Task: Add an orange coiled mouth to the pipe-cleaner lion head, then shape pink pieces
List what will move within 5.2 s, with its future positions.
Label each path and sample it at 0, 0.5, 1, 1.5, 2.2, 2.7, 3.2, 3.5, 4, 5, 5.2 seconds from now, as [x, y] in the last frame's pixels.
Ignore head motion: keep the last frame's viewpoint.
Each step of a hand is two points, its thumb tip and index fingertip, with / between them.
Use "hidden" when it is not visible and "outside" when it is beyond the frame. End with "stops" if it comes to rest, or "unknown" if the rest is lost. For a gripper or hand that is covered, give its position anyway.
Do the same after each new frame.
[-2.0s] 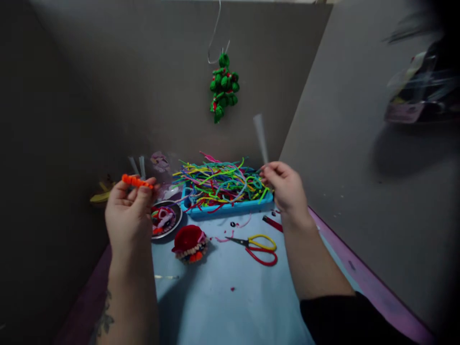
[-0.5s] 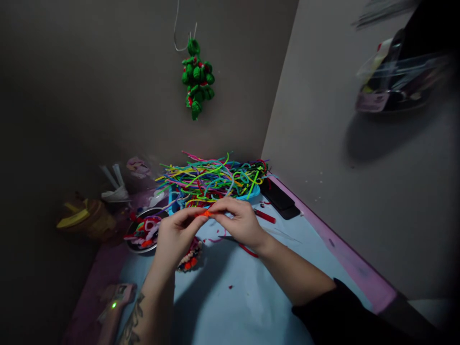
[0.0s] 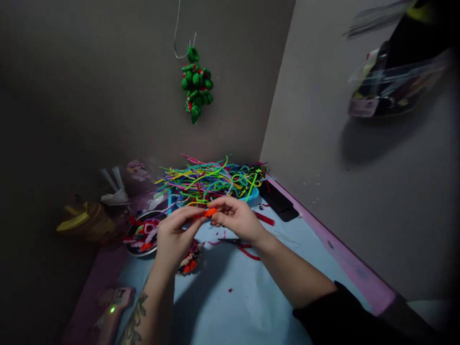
orange coiled pipe cleaner: [209, 213] [207, 216] [211, 212] [212, 213] [209, 212] [211, 212] [210, 212] [205, 222] [205, 289] [205, 307] [206, 306]
left hand: [204, 217]/[206, 214] [207, 217]/[207, 215] [207, 218]/[210, 210] [204, 215]/[206, 213] [206, 216]/[206, 212] [208, 215]/[207, 209] [203, 214]/[204, 211] [200, 223]/[200, 219] [205, 294]/[201, 286] [204, 310]/[205, 306] [203, 310]/[205, 305]
right hand: [208, 217]/[207, 209] [213, 216]/[208, 219] [208, 215]/[209, 210] [208, 215]/[210, 212] [213, 212]/[211, 212] [214, 213]/[211, 214] [212, 213]/[212, 209] [210, 221]/[208, 219] [206, 294]/[207, 285] [205, 307]/[204, 298] [206, 306]/[206, 300]

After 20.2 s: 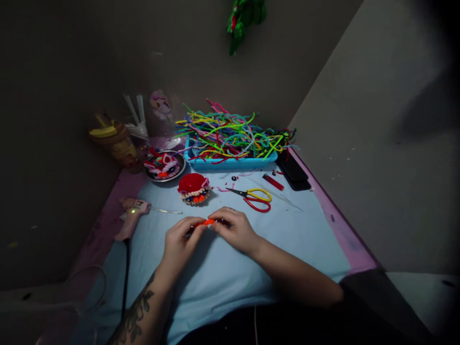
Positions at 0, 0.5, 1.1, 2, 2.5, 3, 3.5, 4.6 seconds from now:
left hand: [204, 225]/[206, 225] [206, 226]/[207, 225] [205, 224]/[206, 224] [205, 223]/[206, 223] [205, 223]/[206, 222] [204, 224]/[200, 214] [202, 223]/[203, 223] [206, 224]/[207, 224]
right hand: [210, 224]/[207, 222] [210, 224]/[208, 225] [212, 224]/[207, 225] [211, 221]/[209, 222] [211, 222]/[208, 220] [215, 216]/[215, 217] [211, 221]/[209, 214] [212, 222]/[208, 223]

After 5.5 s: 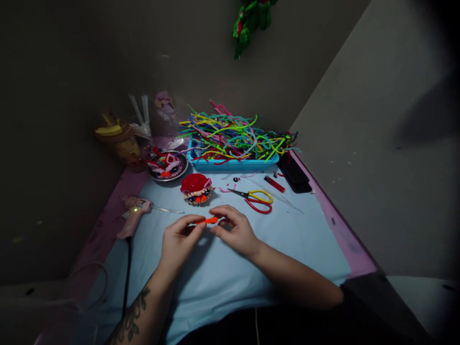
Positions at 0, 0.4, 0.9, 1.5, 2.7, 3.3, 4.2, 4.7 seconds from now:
orange coiled pipe cleaner: [211, 220] [208, 221] [211, 222] [205, 205] [223, 169] [231, 160] [229, 162] [226, 166]
red pipe-cleaner lion head: [196, 190] [196, 190] [196, 190] [195, 190] [208, 167] [225, 147] [224, 153] [224, 155]
left hand: [205, 223]/[205, 221] [204, 224]/[204, 220] [205, 224]/[204, 221] [181, 210]/[178, 190] [192, 166]/[198, 162] [230, 160]/[218, 143] [220, 158]/[220, 153] [218, 163]/[219, 151]
right hand: [211, 227]/[209, 216] [213, 221]/[213, 220] [211, 223]/[208, 221] [206, 206]/[206, 203] [228, 168]/[226, 171] [239, 163]/[239, 164] [241, 166]/[236, 162] [240, 167]/[234, 166]

